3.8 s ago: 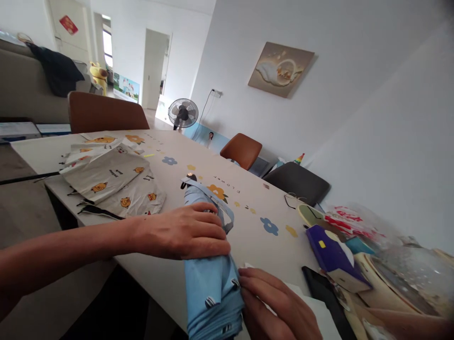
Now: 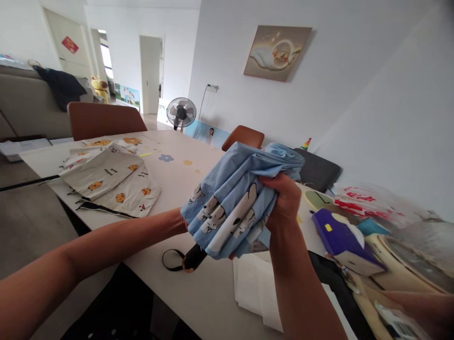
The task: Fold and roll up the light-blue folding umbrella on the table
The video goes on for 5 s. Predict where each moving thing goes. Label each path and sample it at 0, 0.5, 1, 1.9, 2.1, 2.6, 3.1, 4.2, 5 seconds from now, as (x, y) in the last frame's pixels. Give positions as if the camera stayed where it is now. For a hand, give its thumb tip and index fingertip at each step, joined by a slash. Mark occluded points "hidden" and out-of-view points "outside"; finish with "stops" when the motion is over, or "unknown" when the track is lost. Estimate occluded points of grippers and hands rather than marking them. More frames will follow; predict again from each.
light-blue folding umbrella: hidden (232, 186) (232, 182) (236, 189) (237, 185) (240, 184) (243, 184) (233, 188) (241, 188)

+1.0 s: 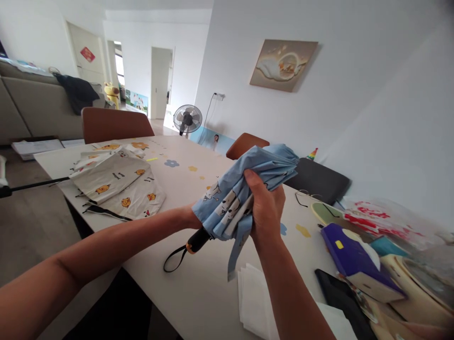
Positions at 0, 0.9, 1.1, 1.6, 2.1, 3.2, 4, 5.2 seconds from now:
light-blue folding umbrella: (240, 195) (243, 201) (245, 197) (248, 196) (250, 196) (240, 200) (249, 200) (248, 197)
left hand: (240, 212)/(247, 205) (241, 230)/(235, 231) (241, 224)/(234, 224) (237, 221)/(235, 207) (243, 194)/(245, 199) (241, 225)/(237, 215) (242, 212)/(228, 192) (241, 220)/(227, 191)

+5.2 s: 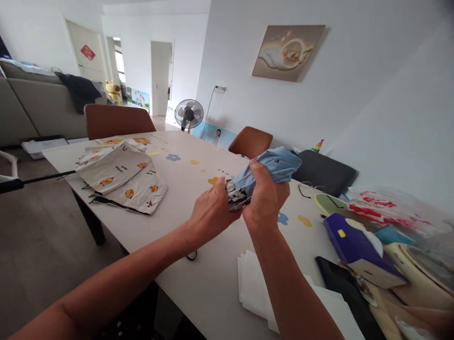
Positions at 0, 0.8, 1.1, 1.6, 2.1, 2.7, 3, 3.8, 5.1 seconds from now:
light-blue folding umbrella: (247, 184) (235, 192) (234, 189) (219, 177) (214, 177) (214, 176) (219, 181) (224, 202) (215, 200)
left hand: (241, 207)/(227, 180) (241, 218)/(237, 209) (241, 216)/(237, 207) (216, 197)/(225, 198) (202, 191)/(219, 196) (219, 192)/(217, 195) (227, 201)/(222, 196) (231, 214)/(225, 205) (213, 199)/(213, 191)
right hand: (254, 160)/(263, 159) (247, 162)/(249, 165) (244, 161)/(246, 163) (270, 151)/(252, 157) (225, 187)/(221, 185) (234, 191)/(244, 203) (224, 191)/(235, 205) (227, 175)/(227, 165) (223, 192)/(226, 197)

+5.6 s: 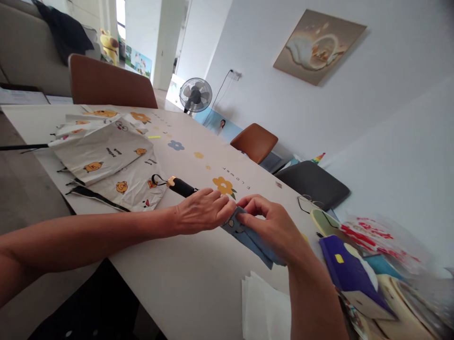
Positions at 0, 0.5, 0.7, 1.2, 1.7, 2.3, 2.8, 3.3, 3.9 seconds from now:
light-blue folding umbrella: (231, 217) (230, 224) (234, 228) (251, 201) (250, 198) (243, 192) (240, 215) (235, 218) (230, 208)
left hand: (224, 207)/(226, 206) (220, 213)/(234, 213) (221, 220)/(234, 216) (235, 218)/(237, 192) (231, 209)/(234, 188) (241, 210)/(235, 214) (232, 200)/(237, 234) (238, 198)/(234, 208) (239, 227)/(232, 216)
right hand: (240, 212)/(247, 220) (236, 218)/(237, 221) (240, 218)/(238, 220) (301, 195)/(290, 181) (285, 182)/(282, 177) (354, 183)/(296, 167) (261, 189)/(242, 182) (250, 188)/(248, 192) (260, 182)/(252, 182)

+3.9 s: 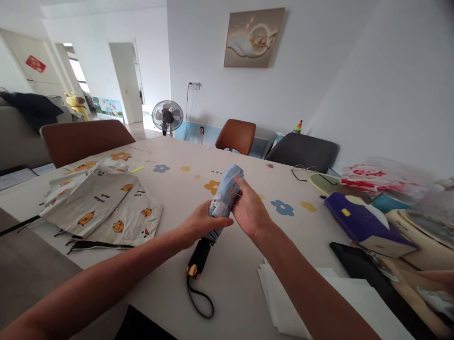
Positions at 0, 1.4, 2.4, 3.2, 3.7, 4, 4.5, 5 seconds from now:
light-blue folding umbrella: (220, 208) (216, 205) (223, 197) (214, 186) (223, 200) (235, 200) (226, 202) (213, 194)
left hand: (233, 222)/(227, 214) (216, 205)/(229, 209) (227, 203)/(225, 203) (211, 187)/(220, 195) (227, 214)/(221, 209) (229, 191)/(233, 207) (224, 195)/(233, 212) (222, 192)/(221, 197)
right hand: (236, 174)/(231, 176) (224, 191)/(224, 211) (243, 187)/(228, 187) (231, 187)/(224, 191) (230, 188)/(225, 193) (243, 187)/(229, 188) (236, 186)/(218, 188) (229, 188)/(226, 190)

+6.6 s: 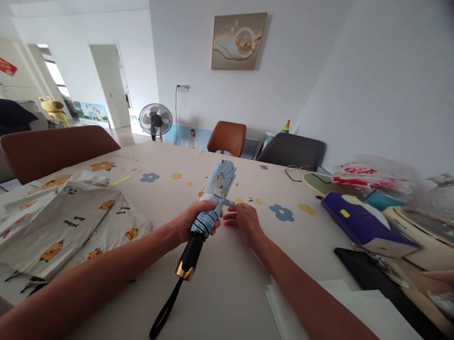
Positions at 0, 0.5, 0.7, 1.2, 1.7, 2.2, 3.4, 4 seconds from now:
light-blue folding umbrella: (212, 201) (193, 185) (196, 185) (219, 169) (210, 149) (239, 151) (199, 174) (231, 167)
left hand: (214, 203)/(220, 209) (205, 187)/(200, 188) (206, 186)/(202, 185) (208, 195)/(211, 197) (219, 202)/(227, 209) (217, 203)/(223, 206) (217, 200)/(215, 203) (216, 211)/(215, 212)
right hand: (233, 206)/(234, 206) (195, 230)/(198, 222) (202, 224)/(204, 222) (226, 204)/(227, 209) (229, 195)/(228, 203) (234, 196)/(226, 194) (209, 210)/(214, 214) (227, 197)/(237, 209)

